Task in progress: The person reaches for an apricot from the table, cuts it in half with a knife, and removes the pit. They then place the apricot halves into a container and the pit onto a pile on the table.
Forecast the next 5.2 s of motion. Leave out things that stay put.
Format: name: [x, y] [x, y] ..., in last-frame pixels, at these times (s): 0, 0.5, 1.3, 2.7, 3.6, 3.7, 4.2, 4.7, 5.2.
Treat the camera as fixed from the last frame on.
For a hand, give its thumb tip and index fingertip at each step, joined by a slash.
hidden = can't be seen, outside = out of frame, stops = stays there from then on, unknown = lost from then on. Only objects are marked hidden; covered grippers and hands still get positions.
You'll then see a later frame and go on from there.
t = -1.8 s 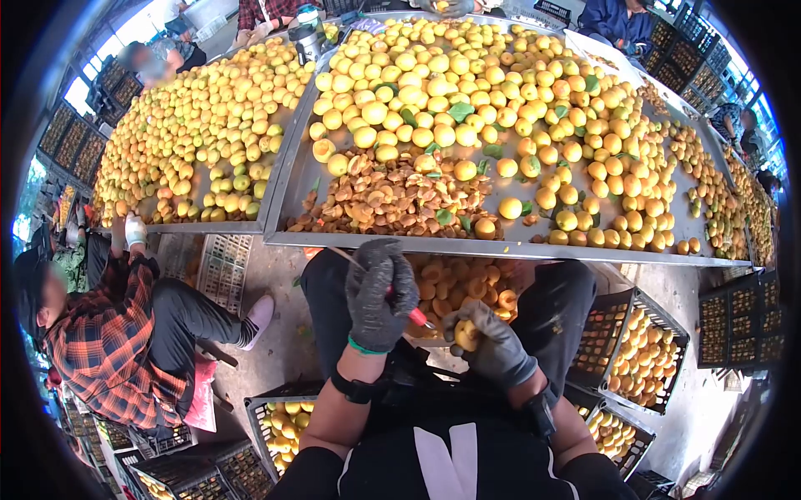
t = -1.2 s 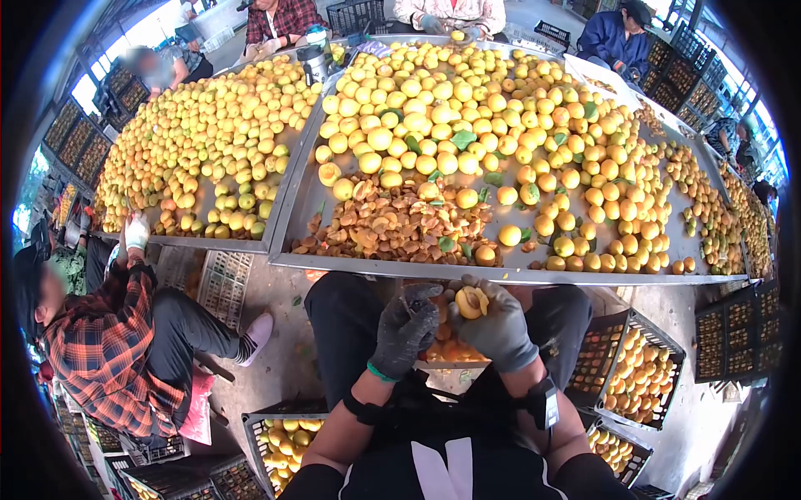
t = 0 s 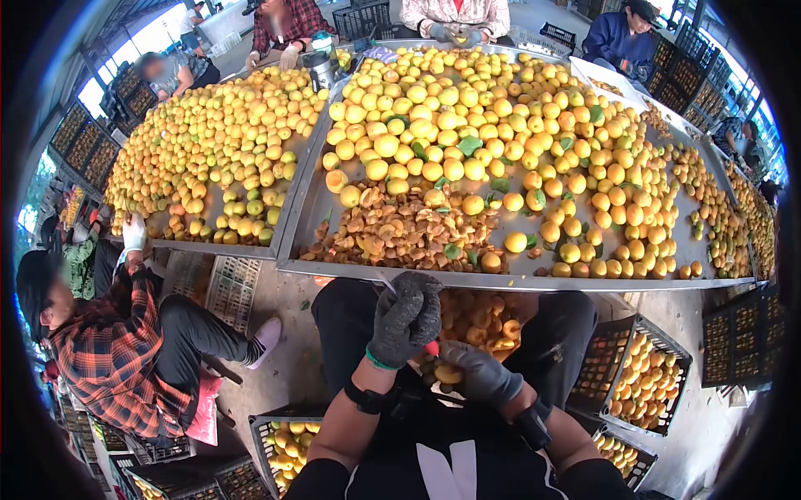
red-handled curved knife: [408, 315] [391, 311] [392, 323] [405, 320] [420, 313] [413, 302] [369, 310] [375, 308] [381, 312]
cut apricot: [448, 371] [461, 356] [458, 360] [453, 366] [452, 369] [460, 357] [472, 274] [469, 254] hidden
left hand: [415, 298]/[432, 285] [396, 290]/[408, 283] [383, 305]/[400, 298] [428, 311]/[425, 321] [425, 277]/[431, 296] [423, 274]/[428, 292] [356, 282]/[369, 299] [376, 289]/[386, 297] [376, 288]/[389, 303]
right hand: [449, 344]/[429, 354] [454, 359]/[451, 335] [450, 375]/[447, 342] [442, 383]/[448, 369] [442, 383]/[443, 363] [450, 369]/[447, 353] [472, 271]/[463, 254] [460, 250]/[457, 235] [461, 321]/[459, 313]

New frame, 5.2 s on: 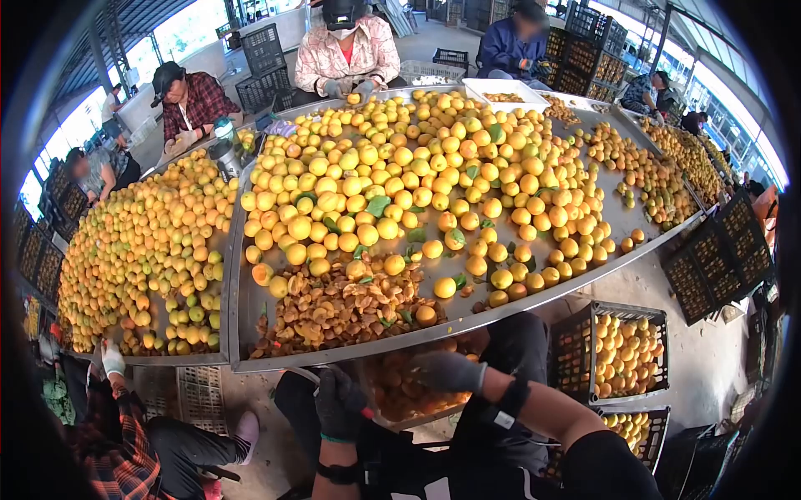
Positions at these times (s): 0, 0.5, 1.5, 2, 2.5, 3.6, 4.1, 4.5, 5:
red-handled curved knife: [335, 392] [335, 387] [335, 394] [357, 389] [359, 388] [367, 378] [373, 375] [375, 381] [374, 383]
yellow apricot: [454, 239] [450, 242] [477, 239] hidden hidden hidden hidden hidden hidden
left hand: [324, 373]/[340, 383] [330, 371]/[342, 375] [332, 373]/[339, 378] [349, 371]/[369, 378] [365, 374]/[376, 380] [381, 375]/[385, 381] [389, 375]/[390, 377] [388, 374]/[388, 380] [385, 376]/[383, 380]
right hand: [414, 377]/[410, 370] [456, 242]/[453, 227] [489, 243]/[470, 228] [587, 458]/[586, 455] [624, 337]/[629, 332] [517, 234]/[511, 228] [487, 266]/[480, 257] [500, 273]/[496, 262] [468, 269]/[472, 248]

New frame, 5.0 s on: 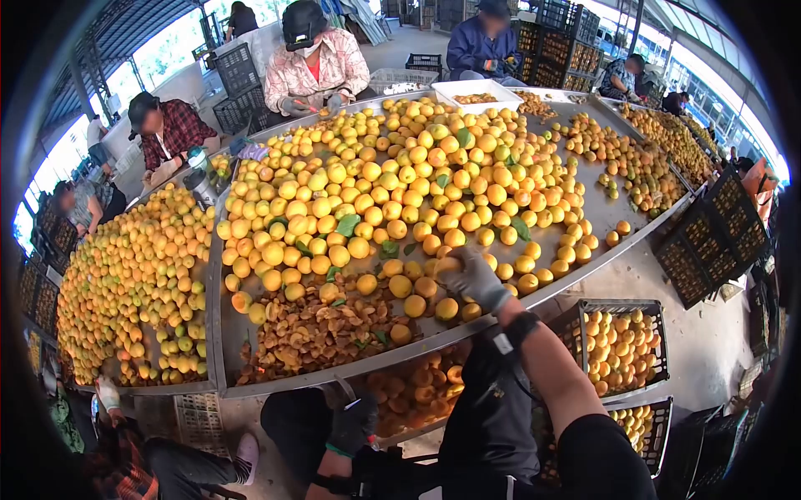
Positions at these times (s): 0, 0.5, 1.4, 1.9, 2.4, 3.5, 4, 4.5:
red-handled curved knife: [353, 404] [370, 415] [408, 438] [409, 435] [409, 438] [399, 444] [405, 441] [404, 434]
yellow-orange apricot: [448, 269] [420, 410] [430, 437] [425, 434] [421, 436] [418, 432] [424, 429] [423, 425]
left hand: [363, 396]/[362, 400] [414, 430]/[408, 416] [414, 455]/[399, 442] [410, 456]/[393, 434] [416, 460]/[408, 436] [399, 452]/[391, 439] [399, 449]/[396, 430] [391, 441]/[390, 422]
right hand: [437, 285]/[442, 261] [415, 411]/[407, 396] [423, 460]/[414, 429] [416, 460]/[412, 426] [410, 448]/[411, 422] [415, 460]/[412, 419] [416, 445]/[418, 430] [418, 432]/[422, 421]

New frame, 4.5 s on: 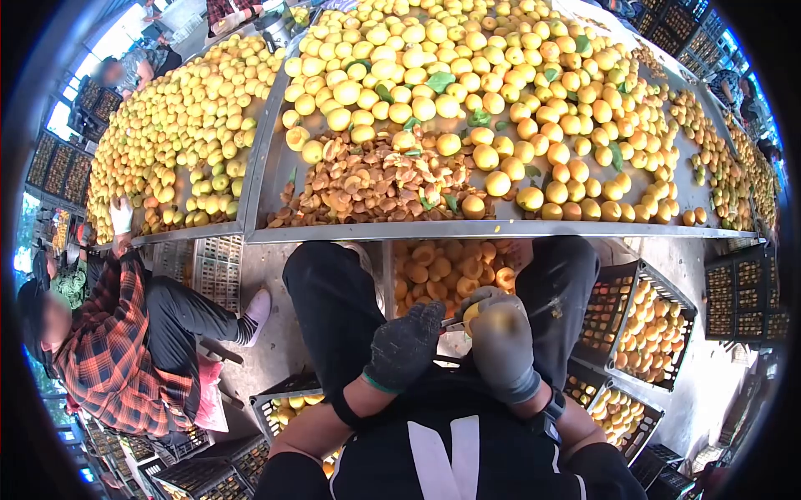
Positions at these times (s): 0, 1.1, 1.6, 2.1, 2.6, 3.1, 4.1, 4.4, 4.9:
red-handled curved knife: [447, 325] [445, 307] [434, 303] [431, 304] [431, 305] [430, 310] [446, 303] stops
yellow-orange apricot: [483, 319] [472, 305] [464, 287] [454, 293] [445, 298] [442, 304] [466, 292] stops
left hand: [429, 329]/[437, 306] [439, 321]/[439, 297] [427, 317]/[422, 293] [419, 326]/[420, 295] [413, 327]/[415, 296] [414, 334]/[417, 297] [429, 313]/[436, 286] [424, 316]/[431, 288] [432, 315]/[437, 289]
right hand: [474, 327]/[484, 313] [451, 322]/[463, 281] [466, 296]/[469, 259] [458, 293]/[448, 273] [449, 302]/[439, 285] [455, 302]/[432, 292] [469, 296]/[453, 283] [480, 287]/[448, 280] [467, 296]/[465, 277]

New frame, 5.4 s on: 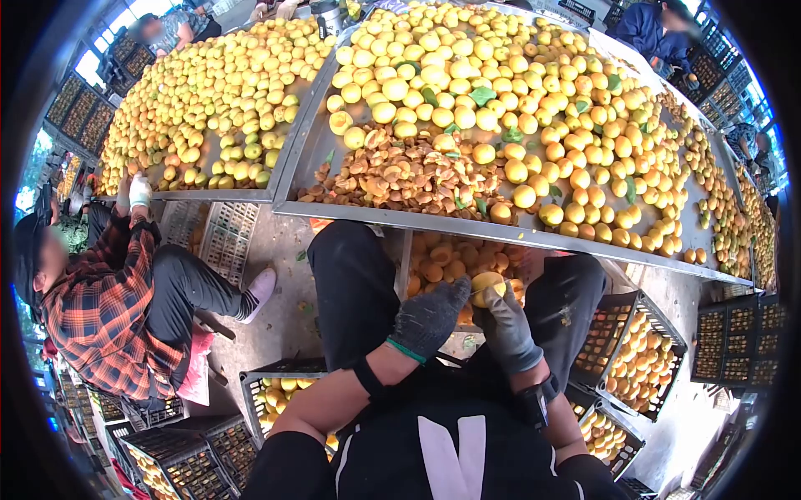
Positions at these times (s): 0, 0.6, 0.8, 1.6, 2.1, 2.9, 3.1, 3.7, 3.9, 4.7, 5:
red-handled curved knife: [471, 295] [475, 303] [470, 295] [449, 295] [428, 303] [463, 336] [461, 331] [460, 337] [459, 327] [476, 312] [469, 303]
yellow-orange apricot: [487, 289] [494, 293] [489, 286] [488, 295] [505, 300] [502, 318] [500, 318] [498, 322] [493, 312] [495, 302] [491, 299]
left hand: [453, 305]/[466, 275] [475, 306]/[484, 260] [472, 307]/[481, 261] [464, 311]/[464, 267] [453, 328]/[447, 291] [475, 343]/[468, 326] [473, 337]/[467, 323] [470, 342]/[466, 324] [463, 330]/[463, 309] [475, 320]/[491, 270] [479, 310]/[491, 263]
right hand: [497, 285]/[482, 282] [474, 307]/[499, 276] [476, 299]/[494, 274] [498, 292]/[482, 278] [511, 325]/[504, 277] [488, 348]/[493, 290] [485, 348]/[492, 293] [486, 351]/[492, 299] [474, 336]/[487, 288] [470, 321]/[491, 284] [470, 325]/[495, 278]

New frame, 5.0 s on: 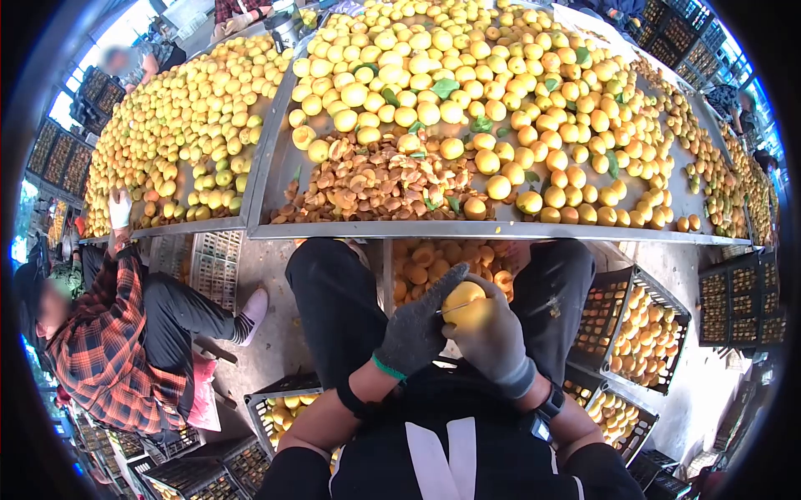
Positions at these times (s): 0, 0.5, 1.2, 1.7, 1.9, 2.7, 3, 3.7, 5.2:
red-handled curved knife: [444, 311] [444, 318] [448, 306] [456, 311] [455, 318] [455, 304] [447, 312] [417, 291] [395, 266]
yellow-orange apricot: [466, 305] [466, 306] [469, 295] [471, 299] [471, 306] [468, 292] [462, 300] [442, 276] [442, 345]
left hand: [456, 316]/[462, 267] [444, 318]/[447, 269] [442, 310]/[445, 273] [446, 314]/[459, 273] [455, 320]/[460, 279] [453, 305]/[465, 265] [452, 310]/[461, 272] [445, 302]/[447, 295] [415, 259]/[415, 230]
right hand: [446, 334]/[469, 282] [445, 328]/[465, 282] [462, 308]/[472, 276] [457, 308]/[466, 276] [449, 319]/[468, 280] [452, 306]/[462, 272] [449, 316]/[467, 273] [448, 294]/[458, 250] [437, 327]/[421, 330]

